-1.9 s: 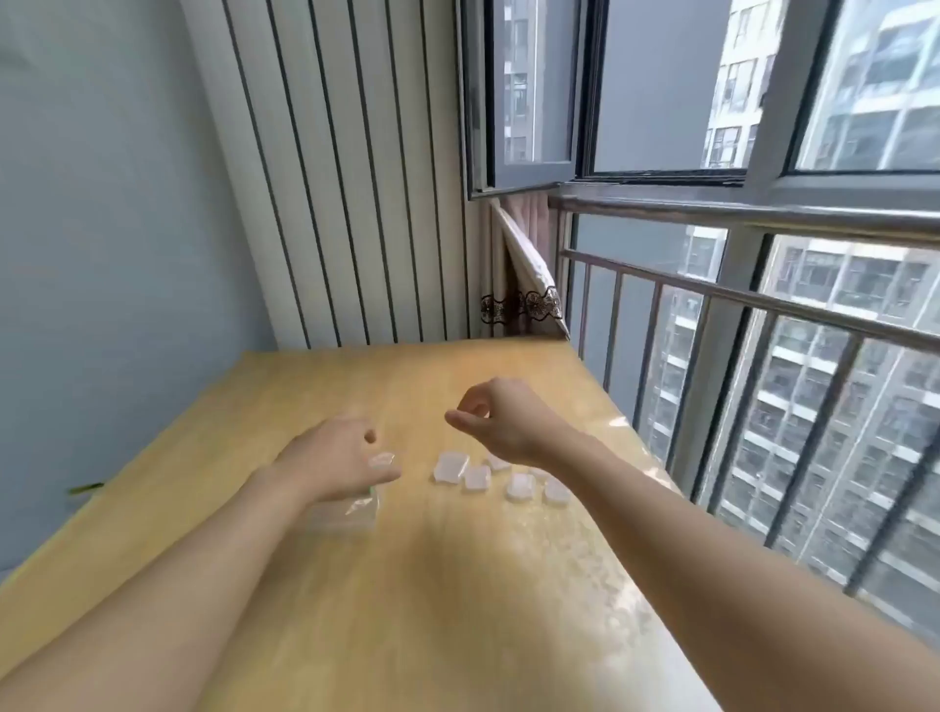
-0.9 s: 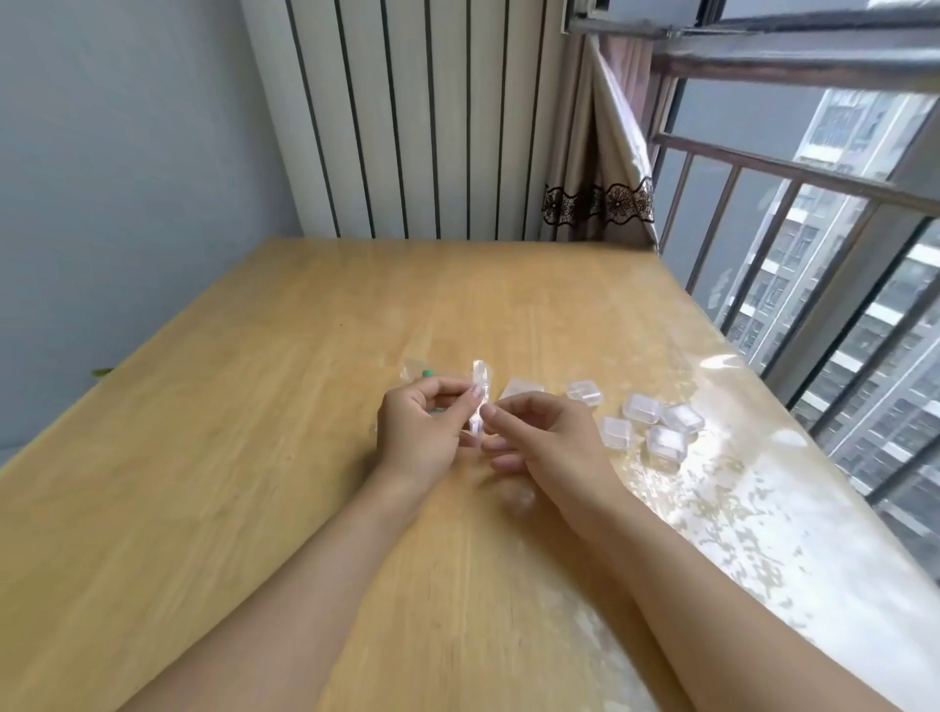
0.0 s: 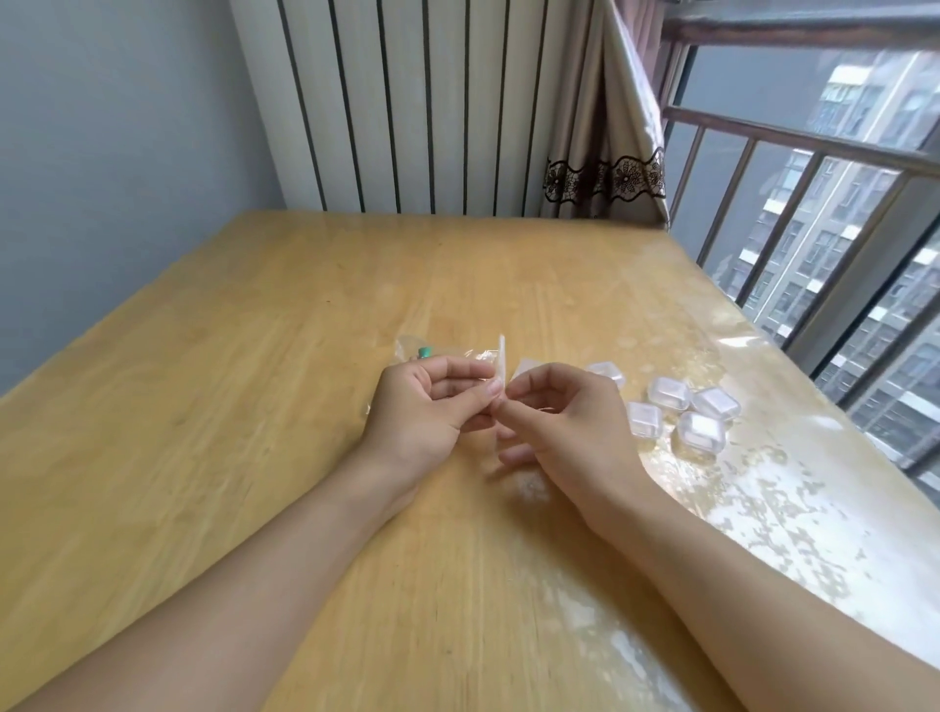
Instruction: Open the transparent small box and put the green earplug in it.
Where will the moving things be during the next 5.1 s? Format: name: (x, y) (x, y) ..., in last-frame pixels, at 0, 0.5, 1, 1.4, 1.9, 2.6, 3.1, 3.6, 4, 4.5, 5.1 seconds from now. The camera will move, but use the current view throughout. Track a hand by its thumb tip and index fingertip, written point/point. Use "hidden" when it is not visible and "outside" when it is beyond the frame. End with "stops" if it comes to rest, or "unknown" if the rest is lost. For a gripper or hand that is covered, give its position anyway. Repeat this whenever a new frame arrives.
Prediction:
clear plastic bag of colorful earplugs: (448, 374) (441, 391) (451, 386) (446, 384) (466, 403) (484, 416) (472, 414) stops
small transparent hinged box: (574, 402) (574, 402) (574, 402) (574, 402) (574, 402) (574, 402) (571, 403) (563, 359) (540, 373) (531, 383) (525, 395)
left hand: (495, 388)/(491, 378) (494, 393)/(486, 370) (487, 402)/(492, 411) (473, 399)/(475, 410) (454, 388)/(444, 396) (541, 444)/(488, 382) (486, 383)/(504, 367) (541, 403)/(521, 356) (545, 390)/(533, 354) (547, 393)/(539, 373) (522, 388)/(516, 389)
right hand: (495, 401)/(507, 402) (494, 410)/(488, 408) (510, 413)/(507, 430) (526, 417)/(526, 430) (534, 420)/(546, 439) (571, 413)/(573, 364) (563, 410)/(570, 390) (570, 364)/(557, 347) (560, 357)/(526, 374) (539, 380)/(525, 385) (549, 402)/(524, 395)

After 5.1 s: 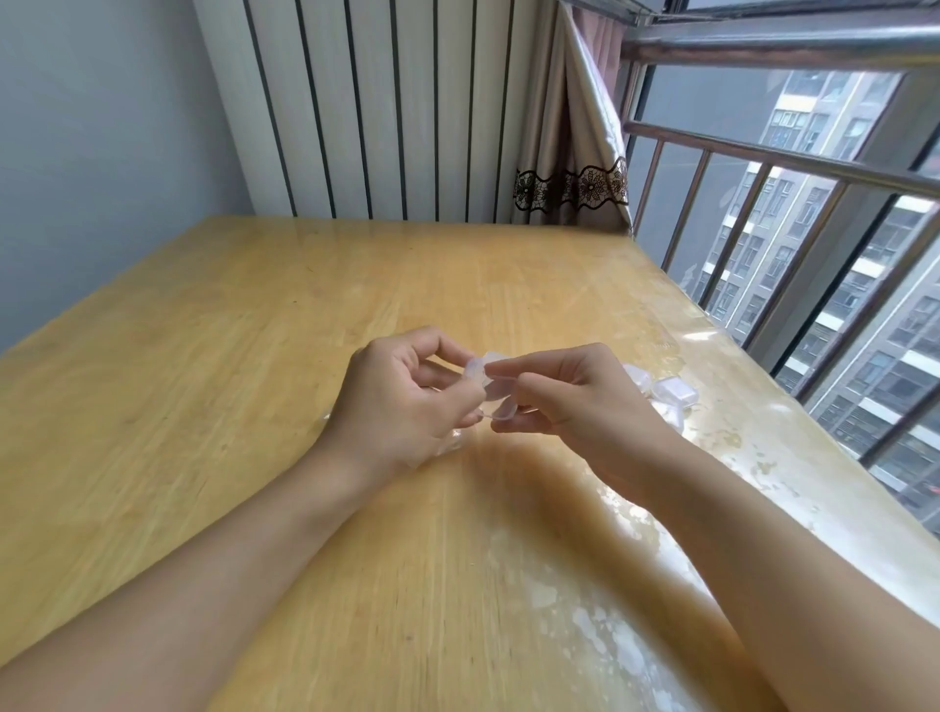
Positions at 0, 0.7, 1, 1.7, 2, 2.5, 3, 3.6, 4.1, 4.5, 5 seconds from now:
clear plastic bag of colorful earplugs: (445, 440) (445, 440) (445, 440) (406, 388) (403, 378) (417, 389) (419, 381) (419, 394) (416, 399) (424, 411) (433, 398)
small transparent hinged box: (489, 385) (525, 435) (520, 456) stops
green foam earplug: hidden hidden hidden (425, 397) (433, 416) (448, 420) (439, 429) (450, 428) (463, 436) stops
pink foam earplugs: hidden hidden hidden (404, 412) (407, 400) (422, 416) (430, 413) (428, 425) (435, 428) hidden hidden
left hand: (484, 375)/(478, 376) (507, 422)/(497, 420) (433, 362)/(441, 367) (382, 339)/(387, 349) (390, 315)/(389, 348) (378, 346)/(392, 349) (382, 315)/(398, 316) (387, 334)/(380, 341) (385, 346)/(354, 330) (458, 420)/(464, 399) (426, 394)/(446, 373)
right hand: (512, 390)/(488, 384) (533, 408)/(524, 392) (541, 355)/(531, 356) (456, 434)/(442, 369) (456, 428)/(448, 418) (499, 395)/(505, 405) (507, 400)/(504, 407) (514, 401)/(509, 408) (511, 404)/(509, 405) (459, 425)/(463, 398) (449, 402)/(455, 407)

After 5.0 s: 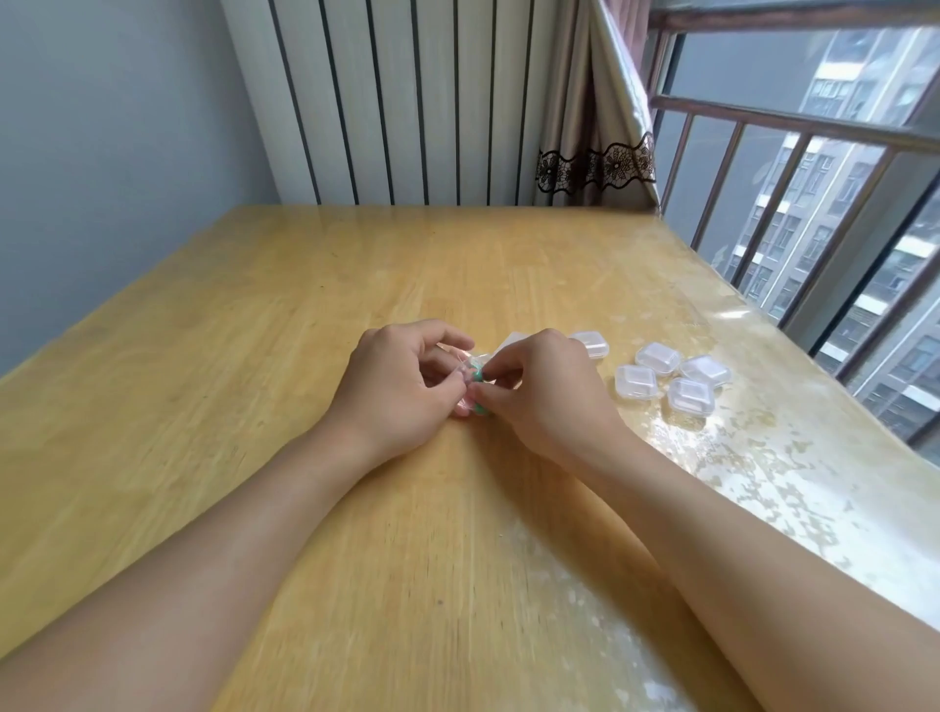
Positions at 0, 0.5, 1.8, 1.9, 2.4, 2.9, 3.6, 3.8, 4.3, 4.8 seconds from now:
clear plastic bag of colorful earplugs: (460, 374) (455, 373) (455, 380) (455, 381) (457, 380) (406, 386) stops
green foam earplug: (480, 410) (480, 410) (497, 406) (494, 411) (498, 404) (581, 421) (572, 441) (561, 430) stops
green foam earplug: (477, 371) (493, 359) (532, 398) (535, 393) (541, 390) (614, 395) (602, 409) (598, 405) (588, 358) (562, 389)
left hand: (452, 373)/(471, 352) (470, 366)/(480, 357) (480, 390)/(473, 378) (478, 390)/(471, 378) (482, 390)/(472, 378) (559, 451)/(555, 433) (552, 417)/(541, 384) (537, 446)/(536, 407) (560, 449)/(548, 415) (553, 459)/(541, 441)
right hand: (474, 381)/(480, 386) (495, 368)/(495, 376) (499, 402)/(492, 387) (504, 396)/(503, 395) (504, 398)/(507, 394) (579, 415)/(576, 414) (575, 430)/(550, 430) (569, 421)/(552, 410) (552, 373)/(568, 382) (554, 407)/(559, 391)

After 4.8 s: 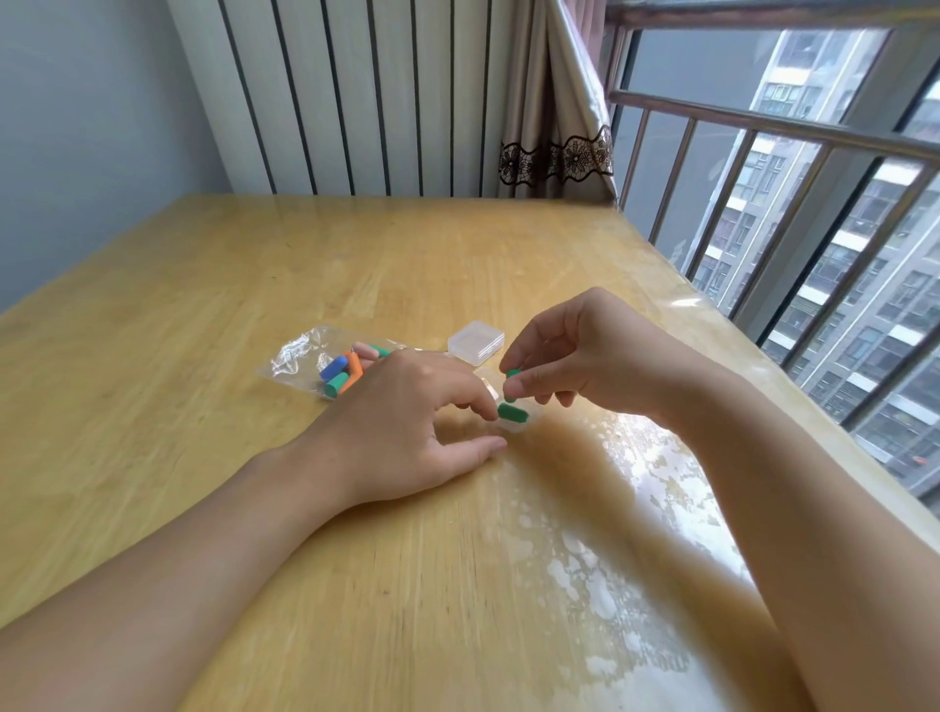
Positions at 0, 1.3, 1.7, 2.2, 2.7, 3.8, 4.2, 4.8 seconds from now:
small transparent hinged box: (508, 411) (508, 408) (514, 415) (504, 406) (501, 403) (483, 356) (487, 358) (472, 410)
green foam earplug: (513, 414) (513, 414) (511, 415) (505, 414) (504, 416) (490, 359) (493, 360) (479, 411)
green foam earplug: (513, 374) (498, 416) (494, 411) (489, 405) (490, 414) (477, 359) (480, 360) (465, 411)
left hand: (504, 444)/(492, 427) (499, 429)/(492, 423) (506, 424)/(496, 424) (502, 415)/(495, 403) (518, 445)/(490, 326) (472, 371)/(479, 346) (477, 370)/(479, 348) (426, 379)/(423, 312)
right hand: (505, 393)/(510, 378) (530, 397)/(532, 394) (513, 408)/(511, 406) (503, 406)/(526, 378) (500, 407)/(498, 373) (490, 379)/(490, 355) (491, 381)/(494, 360) (479, 432)/(489, 414)

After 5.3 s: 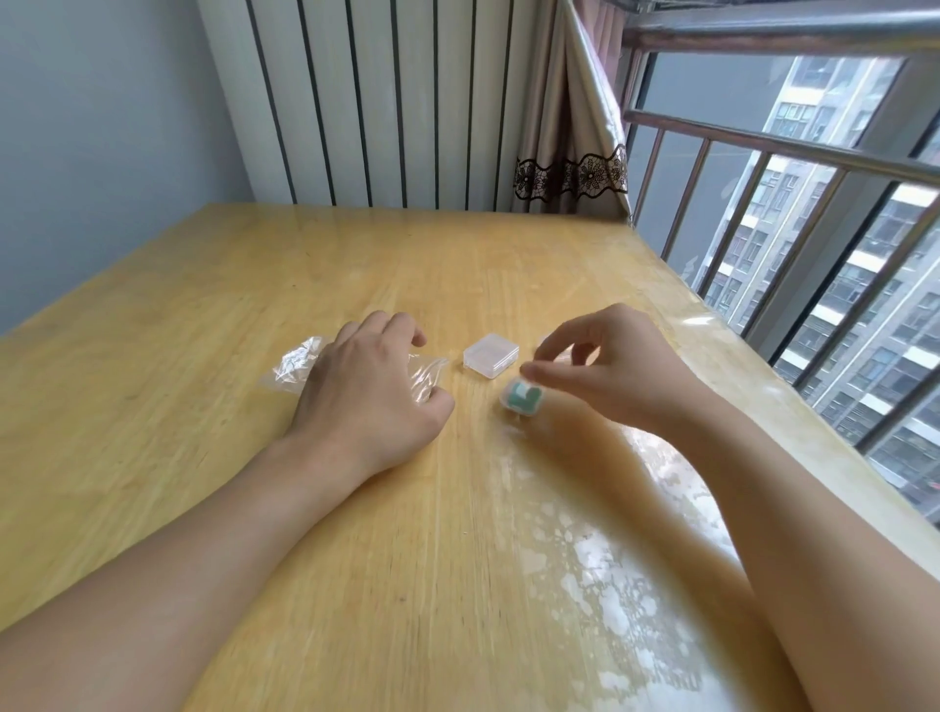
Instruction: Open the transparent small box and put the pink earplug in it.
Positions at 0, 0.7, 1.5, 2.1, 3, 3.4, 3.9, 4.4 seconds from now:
small transparent hinged box: (556, 343) (554, 343) (470, 343) (485, 360) (493, 365) (492, 376) (491, 382) (497, 383)
left hand: (440, 383)/(425, 341) (456, 388)/(455, 347) (502, 351)/(488, 311) (498, 386)/(490, 317) (503, 378)/(500, 357) (498, 394)/(507, 366) (492, 396)/(491, 369) (482, 395)/(467, 390)
right hand: (526, 368)/(536, 369) (551, 351)/(542, 323) (486, 342)/(491, 345) (492, 335)/(483, 344) (490, 365)/(499, 341) (496, 375)/(492, 348) (499, 388)/(480, 374) (520, 355)/(524, 331)

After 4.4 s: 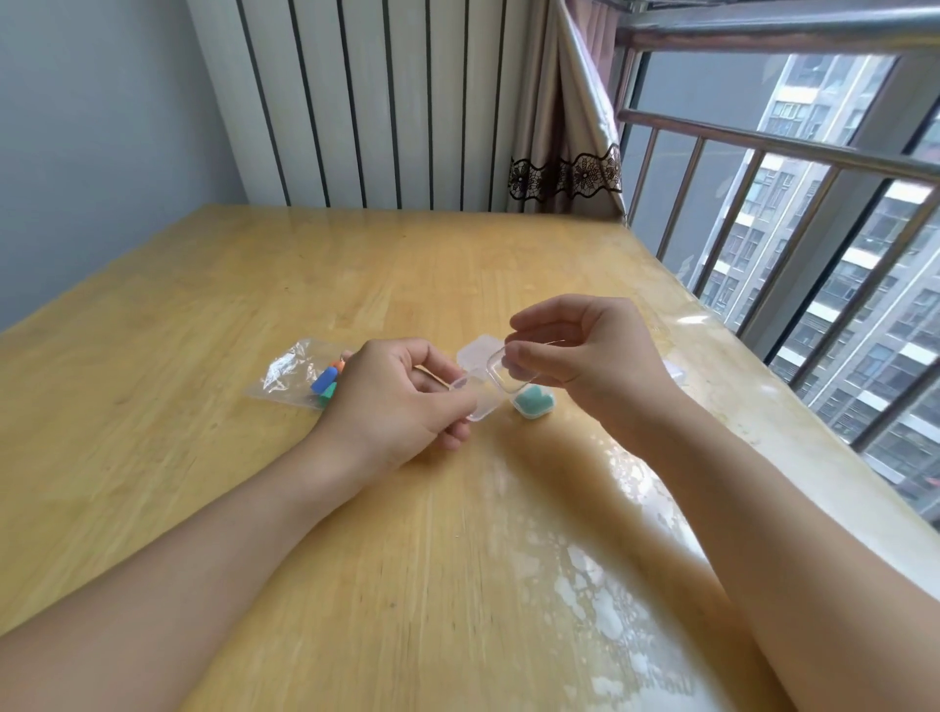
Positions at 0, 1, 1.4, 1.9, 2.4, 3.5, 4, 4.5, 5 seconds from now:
clear plastic bag of colorful earplugs: (308, 376) (348, 384) (370, 385) (374, 388) (387, 391) (393, 380) (398, 372) (404, 377) (404, 377)
small transparent hinged box: (489, 385) (471, 416) hidden hidden hidden hidden hidden (485, 425) (485, 425)
pink foam earplugs: hidden (370, 400) (378, 403) (382, 412) (407, 416) (403, 413) (425, 406) (477, 347) (470, 359)
left hand: (474, 397)/(459, 392) (328, 307)/(328, 324) (358, 353)/(376, 362) (352, 346)/(370, 363) (363, 372)/(376, 359) (394, 391)/(386, 394) (412, 396)/(392, 393) (441, 360)/(422, 340) (486, 368)/(463, 361)
right hand: (513, 356)/(516, 332) (463, 389)/(449, 388) (427, 403)/(406, 388) (421, 396)/(403, 400) (398, 416)/(407, 399) (388, 400)/(409, 406) (417, 413)/(408, 399) (477, 351)/(480, 342) (475, 360)/(469, 358)

